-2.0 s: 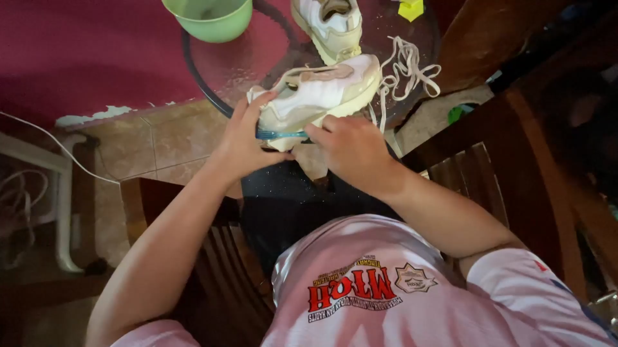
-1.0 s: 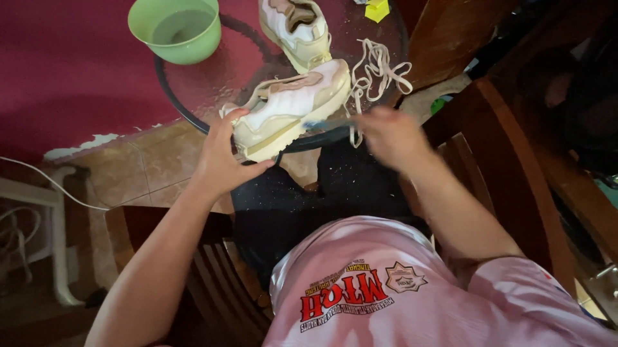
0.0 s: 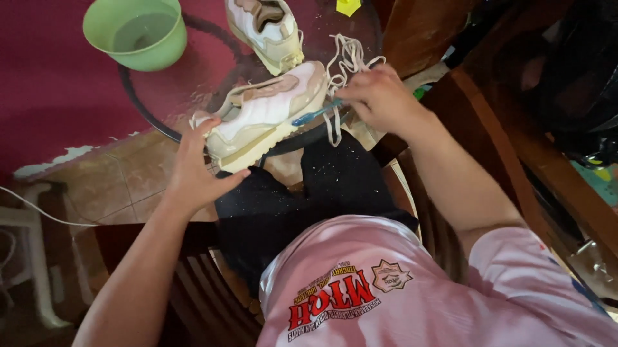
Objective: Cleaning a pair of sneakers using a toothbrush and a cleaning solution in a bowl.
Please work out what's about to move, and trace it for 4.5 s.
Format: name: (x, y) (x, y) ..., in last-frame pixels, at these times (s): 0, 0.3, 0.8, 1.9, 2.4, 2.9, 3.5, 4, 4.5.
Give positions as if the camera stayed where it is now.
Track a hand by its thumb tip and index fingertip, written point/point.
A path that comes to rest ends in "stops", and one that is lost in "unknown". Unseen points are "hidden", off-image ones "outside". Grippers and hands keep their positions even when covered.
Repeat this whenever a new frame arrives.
white and beige sneaker: (267, 115) (264, 113) (262, 111) stops
blue toothbrush: (321, 112) (336, 85) (329, 85) (344, 71) (334, 88) (347, 54) (302, 107) (246, 157) (256, 159)
right hand: (347, 104)/(337, 103) (359, 75)/(348, 70) (350, 73)/(337, 69) (367, 64)/(355, 59) (354, 81)/(340, 73) (370, 47)/(359, 43) (332, 99)/(315, 95) (275, 147)/(272, 144) (286, 147)/(282, 146)

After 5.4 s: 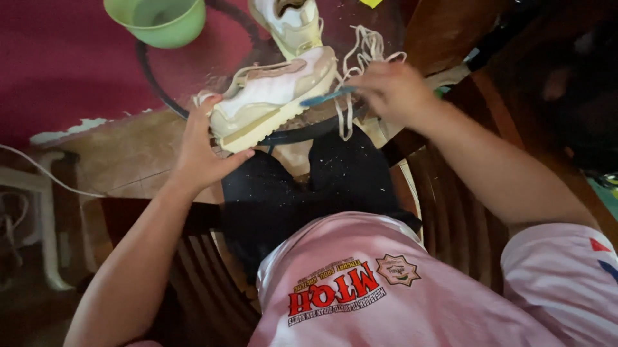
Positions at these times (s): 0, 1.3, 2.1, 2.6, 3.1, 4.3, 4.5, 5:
blue toothbrush: (330, 95) (367, 66) (367, 62) (265, 132) (260, 145) (287, 136) (319, 105) (345, 86)
right hand: (359, 90)/(343, 85) (392, 73)/(383, 67) (389, 72)/(378, 67) (299, 131)/(290, 125) (293, 139)/(282, 135) (316, 134)/(306, 131) (352, 94)/(335, 87) (376, 83)/(359, 75)

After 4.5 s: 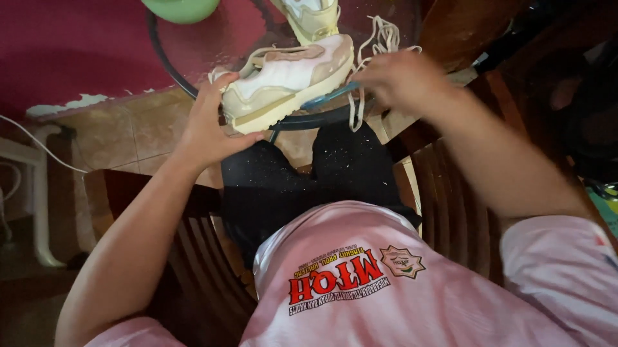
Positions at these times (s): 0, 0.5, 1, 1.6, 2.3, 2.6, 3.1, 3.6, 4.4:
white and beige sneaker: (286, 82) (287, 80) (288, 81) (288, 80) (286, 81) (287, 82) (287, 80) (287, 83) (276, 102)
blue toothbrush: (333, 93) (360, 76) (376, 63) (387, 49) (379, 56) (313, 108) (260, 126) (386, 64) (388, 69)
left hand: (261, 135)/(239, 77) (260, 132)/(237, 74) (261, 133)/(238, 75) (261, 130)/(235, 71) (263, 132)/(236, 72) (267, 142)/(235, 73) (265, 138)/(237, 73) (262, 136)/(239, 76) (258, 159)/(239, 91)
right hand: (367, 84)/(351, 76) (392, 75)/(376, 66) (407, 66)/(392, 58) (419, 58)/(408, 52) (407, 64)/(397, 54) (352, 110)/(330, 102) (311, 124)/(291, 116) (429, 74)/(413, 66) (415, 80)/(405, 77)

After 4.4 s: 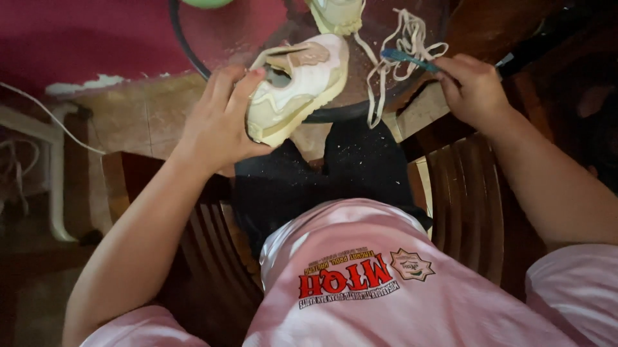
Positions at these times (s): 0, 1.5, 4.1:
white and beige sneaker: (295, 87) (288, 89) (273, 62)
blue toothbrush: (412, 60) (309, 129) hidden
left hand: (273, 145)/(259, 73) (318, 140)/(257, 59) (280, 122)/(247, 46)
right hand: (440, 72)/(429, 69) (384, 141)/(342, 126) outside

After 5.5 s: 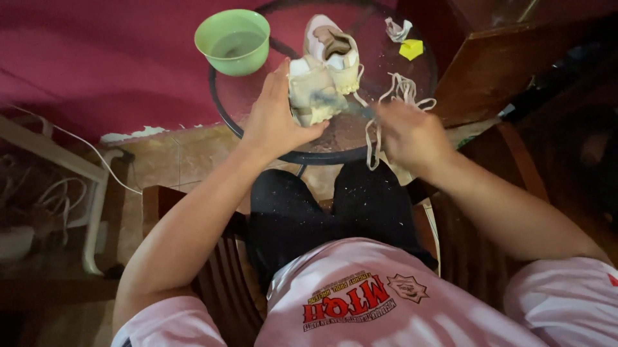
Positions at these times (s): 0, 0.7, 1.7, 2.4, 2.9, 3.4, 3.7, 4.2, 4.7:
white and beige sneaker: (309, 92) (303, 102) (302, 115) (307, 99) (310, 104) (307, 99) (314, 101) (314, 109) (319, 116)
blue toothbrush: (348, 106) (348, 118) (351, 131) (329, 126) (333, 120) (331, 141) (331, 132) (348, 139) (374, 137)
left hand: (327, 126)/(286, 60) (317, 138)/(280, 72) (319, 148)/(293, 85) (314, 136)/(293, 84) (322, 153)/(303, 90) (301, 142)/(293, 79) (309, 147)/(300, 83) (312, 150)/(308, 87) (316, 156)/(320, 99)
right hand: (387, 124)/(370, 112) (388, 130)/(368, 118) (396, 134)/(375, 122) (381, 131)/(356, 118) (382, 126)/(360, 117) (372, 142)/(354, 134) (376, 132)/(354, 122) (383, 132)/(369, 126) (391, 136)/(379, 128)

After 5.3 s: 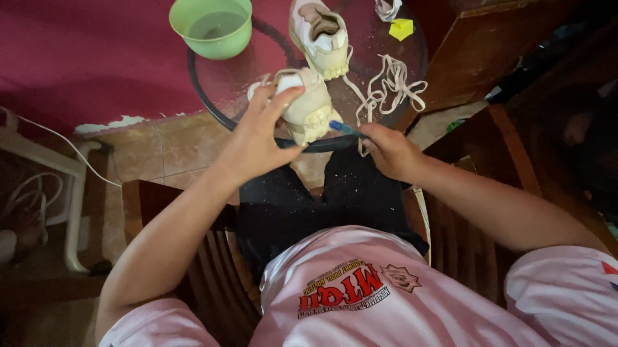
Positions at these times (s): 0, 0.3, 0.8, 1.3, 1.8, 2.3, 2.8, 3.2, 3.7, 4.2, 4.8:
white and beige sneaker: (299, 104) (297, 91) (272, 63) (289, 70) (265, 62) (277, 69) (284, 65) (288, 64) (279, 65) stops
blue toothbrush: (351, 130) (360, 133) (303, 78) (326, 76) (306, 101) (313, 83) (313, 49) (322, 50) (328, 72) (314, 93) (318, 131)
left hand: (302, 145)/(302, 87) (301, 135)/(282, 72) (285, 92)/(263, 39) (277, 51)/(269, 25) (246, 46)/(222, 17) (270, 46)/(249, 10) (281, 46)/(262, 6) (285, 44)/(267, 7) (274, 44)/(252, 11) (263, 44)/(243, 13) (266, 39)/(250, 15)
right hand: (363, 142)/(358, 130) (370, 140)/(361, 133) (315, 110)/(306, 95) (330, 108)/(322, 89) (319, 125)/(313, 109) (321, 110)/(316, 114) (332, 87)/(324, 70) (351, 79)/(341, 64) (370, 84)/(350, 81) (356, 99)/(342, 85) (354, 136)/(337, 124)

